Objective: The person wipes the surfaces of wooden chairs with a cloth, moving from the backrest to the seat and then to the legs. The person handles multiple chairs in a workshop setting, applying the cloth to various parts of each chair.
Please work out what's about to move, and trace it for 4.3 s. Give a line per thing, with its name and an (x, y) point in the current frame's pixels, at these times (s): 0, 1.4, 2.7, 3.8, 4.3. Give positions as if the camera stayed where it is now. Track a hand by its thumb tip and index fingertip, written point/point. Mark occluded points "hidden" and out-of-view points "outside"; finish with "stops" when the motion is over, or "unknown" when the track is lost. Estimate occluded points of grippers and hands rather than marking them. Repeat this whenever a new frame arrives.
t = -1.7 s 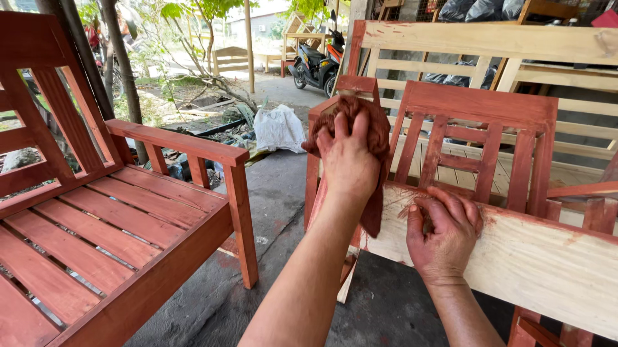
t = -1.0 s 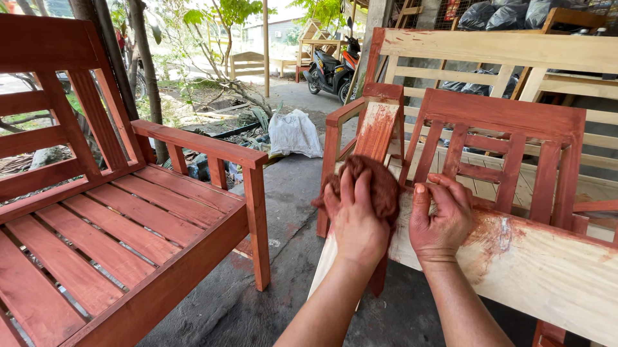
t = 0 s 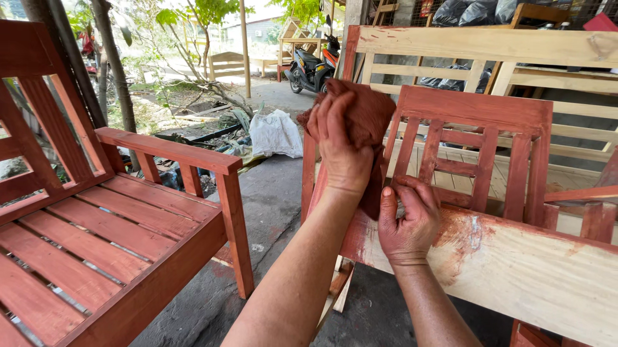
reddish-brown stained cloth: (355, 120) (341, 195) (337, 207) (344, 175) (334, 228)
left hand: (364, 134)/(350, 93) (357, 213)/(338, 173) (359, 224)/(336, 185) (367, 184)/(351, 159) (348, 254)/(336, 217)
right hand: (386, 188)/(391, 186) (395, 185)/(392, 185) (390, 183)/(391, 184) (388, 188)/(382, 184) (379, 188)/(378, 187)

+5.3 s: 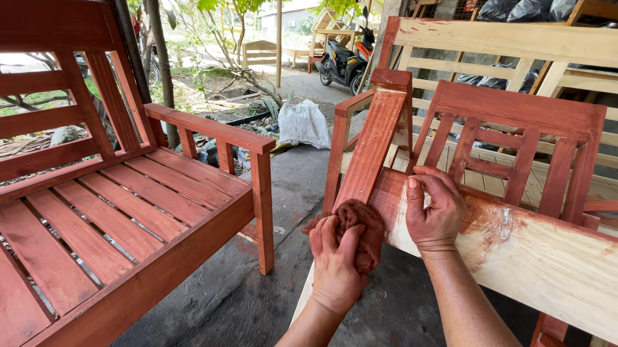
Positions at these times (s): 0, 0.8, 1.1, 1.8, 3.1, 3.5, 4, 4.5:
reddish-brown stained cloth: (354, 232) (358, 222) (342, 260) (390, 114) (360, 195) (366, 196) (360, 224) (351, 254)
left hand: (367, 259)/(360, 223) (367, 249)/(362, 216) (350, 283)/(340, 249) (411, 129)/(392, 100) (380, 218)/(360, 184) (380, 218)/(365, 185) (371, 249)/(360, 214) (362, 277)/(351, 247)
right hand: (411, 176)/(412, 177) (411, 177)/(413, 178) (411, 177)/(413, 178) (412, 181)/(414, 182) (416, 176)/(413, 177) (405, 195)/(405, 185) (398, 212)/(403, 204) (384, 232)/(385, 224)

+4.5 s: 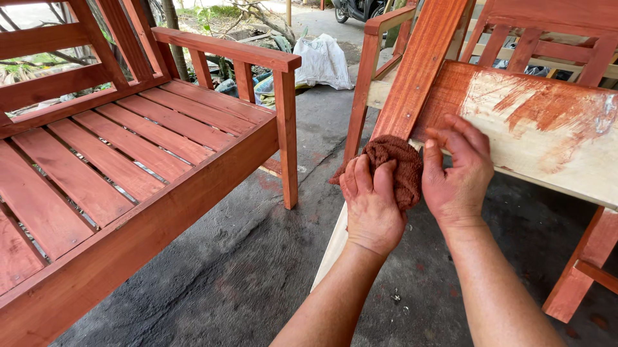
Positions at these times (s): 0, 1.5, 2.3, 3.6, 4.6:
reddish-brown stained cloth: (389, 170) (384, 209) (390, 155) (340, 282) (343, 285)
left hand: (400, 193)/(391, 161) (373, 218)/(374, 177) (378, 144)/(387, 117) (393, 161)/(397, 154) (390, 173)/(397, 157)
right hand: (429, 142)/(431, 134) (395, 220)/(435, 196) (400, 164)/(410, 124) (348, 289)/(331, 276) (358, 280)/(340, 272)

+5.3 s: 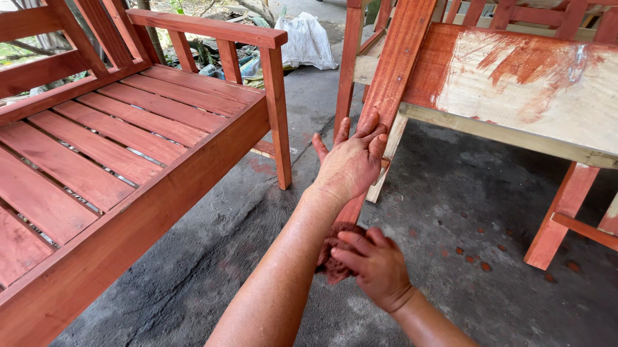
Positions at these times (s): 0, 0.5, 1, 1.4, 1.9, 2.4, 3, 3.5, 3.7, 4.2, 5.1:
reddish-brown stained cloth: (340, 251) (375, 185) (337, 263) (384, 253) (367, 209) (363, 241) (348, 275) (354, 268) (384, 225) (383, 198) (393, 190)
left hand: (380, 143)/(384, 128) (388, 126)/(381, 125) (387, 133)/(383, 128) (390, 134)/(386, 128) (389, 138)/(384, 126) (392, 150)/(382, 125) (391, 149)/(384, 124) (390, 149)/(384, 127) (389, 148)/(382, 127) (384, 148)/(380, 129) (380, 166)/(380, 135)
right hand: (351, 261)/(334, 253) (371, 187)/(363, 167) (353, 277)/(338, 269) (394, 250)/(403, 234) (357, 200)/(390, 172) (358, 229)/(370, 213) (344, 267)/(357, 254) (349, 257)/(362, 245) (378, 217)/(396, 203) (373, 182)/(384, 172) (386, 182)/(398, 172)

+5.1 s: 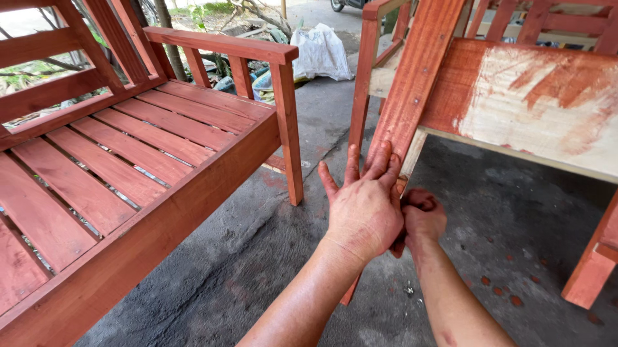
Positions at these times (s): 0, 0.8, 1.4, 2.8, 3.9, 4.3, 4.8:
reddish-brown stained cloth: (410, 210) (399, 235) (398, 226) (423, 244) (445, 249) (416, 265) (412, 259)
left hand: (394, 191)/(395, 157) (400, 181)/(395, 150) (397, 177)/(395, 152) (441, 263)/(414, 215) (464, 267)/(400, 227) (417, 249)/(417, 242) (401, 246)/(405, 238)
right hand: (403, 202)/(416, 191) (386, 222)/(395, 206) (383, 233)/(390, 207) (425, 228)/(425, 219) (445, 222)/(435, 198) (415, 214)/(414, 207) (404, 218)/(404, 214)

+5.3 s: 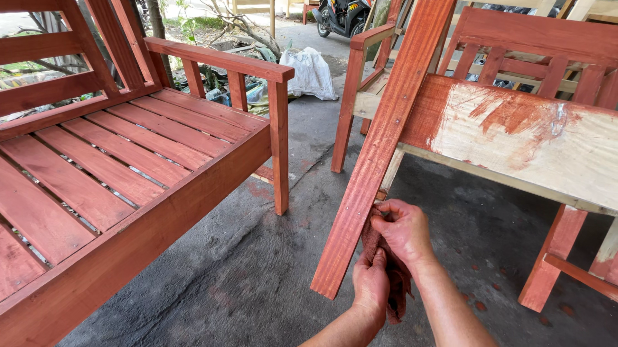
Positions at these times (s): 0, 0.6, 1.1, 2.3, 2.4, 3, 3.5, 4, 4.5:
reddish-brown stained cloth: (386, 258) (389, 257) (380, 271) (404, 232) (400, 226) (390, 185) (342, 280) (389, 237) (424, 200)
left hand: (380, 249)/(388, 247) (381, 248)/(389, 247) (378, 257)/(382, 252) (404, 217)/(395, 207) (403, 213)/(392, 203) (342, 182)/(354, 173) (339, 195)/(353, 182) (373, 198)/(371, 186) (380, 186)/(416, 196)
right hand: (373, 220)/(372, 210) (388, 216)/(392, 214) (371, 226)/(376, 228) (392, 233)/(400, 210) (390, 224)/(396, 204) (388, 171)/(398, 156) (346, 272)/(353, 257) (400, 216)/(411, 197) (472, 182)/(462, 169)

